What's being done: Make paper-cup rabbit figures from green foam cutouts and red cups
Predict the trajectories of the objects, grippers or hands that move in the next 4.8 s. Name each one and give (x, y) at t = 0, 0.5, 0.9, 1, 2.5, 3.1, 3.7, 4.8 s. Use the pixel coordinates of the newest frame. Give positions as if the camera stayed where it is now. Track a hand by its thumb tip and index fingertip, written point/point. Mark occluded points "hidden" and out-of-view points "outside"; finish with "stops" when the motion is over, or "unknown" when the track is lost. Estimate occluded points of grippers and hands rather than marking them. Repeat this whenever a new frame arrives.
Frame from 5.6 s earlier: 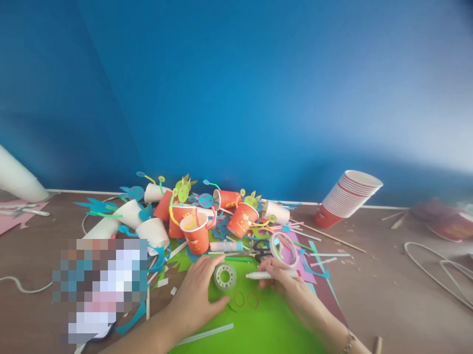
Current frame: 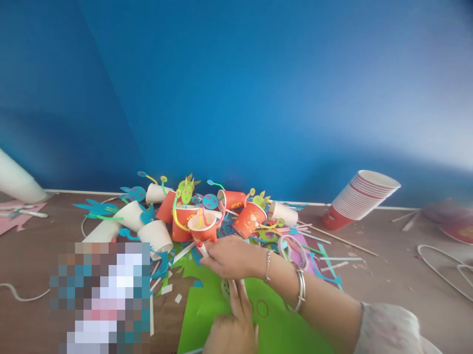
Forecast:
white marker with red end: (203, 251) (215, 249) (227, 250) (228, 249) (266, 286) (272, 279) (246, 269) (288, 292)
right hand: (202, 262)/(210, 258) (210, 254)/(220, 258) (221, 247)/(230, 255) (223, 246)/(230, 256) (263, 282)/(259, 291) (267, 293)/(256, 285) (246, 297)/(235, 280) (275, 305)/(268, 304)

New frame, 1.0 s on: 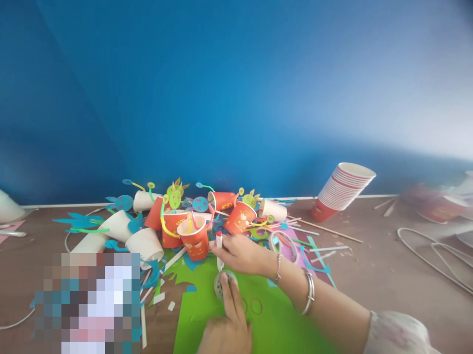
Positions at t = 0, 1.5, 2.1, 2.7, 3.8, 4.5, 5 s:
white marker with red end: (220, 251) (258, 283) (263, 276) (238, 268) (277, 287) (220, 344) (220, 341)
left hand: (235, 315)/(236, 282) (238, 315)/(234, 284) (233, 316)/(234, 283) (221, 293)/(227, 282) unknown
right hand: (214, 248)/(222, 257) (255, 279)/(252, 289) (259, 290)/(247, 283) (240, 296)/(228, 281) (266, 301)/(258, 301) outside/(221, 353) (224, 350)/(220, 349)

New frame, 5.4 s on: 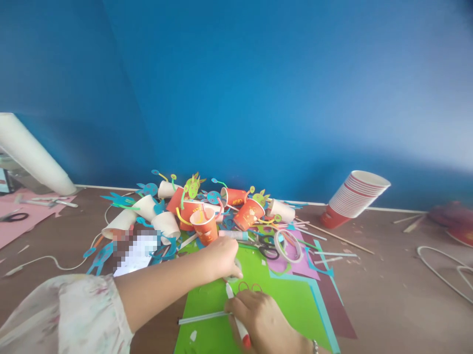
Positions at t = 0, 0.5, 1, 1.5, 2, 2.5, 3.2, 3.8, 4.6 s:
white marker with red end: (238, 316) (256, 292) (262, 275) (266, 273) (262, 288) (264, 281) (269, 267) (269, 244) (262, 251)
small tape roll with white spoked core: (234, 270) (233, 271) (232, 271) (233, 272) (233, 271) (233, 271) (233, 270) (207, 272) (186, 273)
left hand: (240, 279)/(231, 260) (239, 277)/(230, 262) (237, 277)/(231, 265) (237, 276)/(229, 270) (237, 276)/(230, 267) (237, 276)/(229, 268) (238, 276)/(231, 266) (210, 278)/(207, 264) (223, 296)/(227, 275)
right hand: (242, 327)/(231, 320) (252, 295)/(243, 302) (255, 273)/(250, 288) (258, 268)/(253, 285) (259, 293)/(255, 290) (260, 285)/(257, 283) (264, 264)/(263, 268) (267, 241)/(262, 240) (261, 242)/(256, 248)

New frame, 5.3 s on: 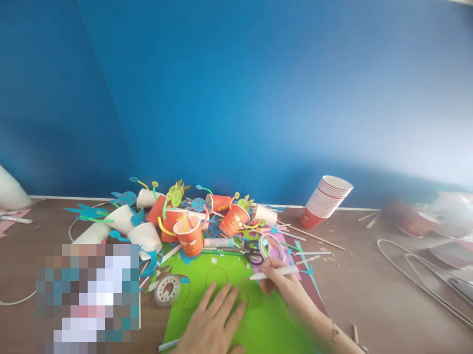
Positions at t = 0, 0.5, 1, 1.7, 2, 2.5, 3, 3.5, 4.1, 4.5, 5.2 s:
white marker with red end: (273, 273) (278, 293) (276, 297) (275, 296) (275, 293) (274, 290) (275, 287) (276, 289) (279, 292) (279, 294) hidden
left hand: (242, 346)/(244, 305) (244, 342)/(247, 311) (237, 340)/(248, 311) (236, 337)/(248, 311) (236, 338)/(248, 312) (236, 336)/(247, 312) (235, 336)/(247, 311) (242, 337)/(246, 312) (239, 335)/(246, 311) stops
right hand: (259, 264)/(265, 279) (262, 288)/(271, 294) (263, 293)/(271, 299) (261, 292)/(271, 299) (260, 289)/(269, 296) (258, 283)/(268, 291) (259, 279)/(268, 287) (260, 281)/(269, 288) (265, 286)/(272, 290) (268, 292)/(274, 295) unknown

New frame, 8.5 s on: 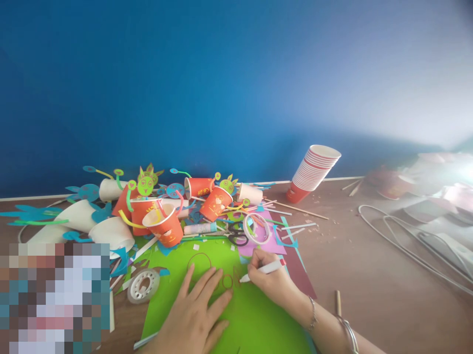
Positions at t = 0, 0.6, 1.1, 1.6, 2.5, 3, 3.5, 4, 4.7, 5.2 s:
white marker with red end: (262, 270) (262, 269) (262, 271) (262, 272) (262, 273) (266, 263) (268, 258) (219, 258) (209, 277) (210, 276)
left hand: (221, 317)/(232, 292) (221, 316)/(232, 292) (221, 317)/(232, 292) (221, 316)/(232, 292) (221, 315)/(232, 293) (225, 316)/(230, 296) (228, 331)/(222, 311) (208, 324)/(200, 299) (190, 320)/(185, 311) (190, 320)/(184, 311)
right hand: (250, 269)/(257, 273) (247, 265)/(256, 271) (248, 269)/(256, 274) (249, 270)/(256, 274) (250, 272)/(256, 276) (253, 259)/(260, 266) (251, 250)/(261, 261) (204, 254)/(214, 261) (194, 273)/(203, 280) (195, 274)/(205, 280)

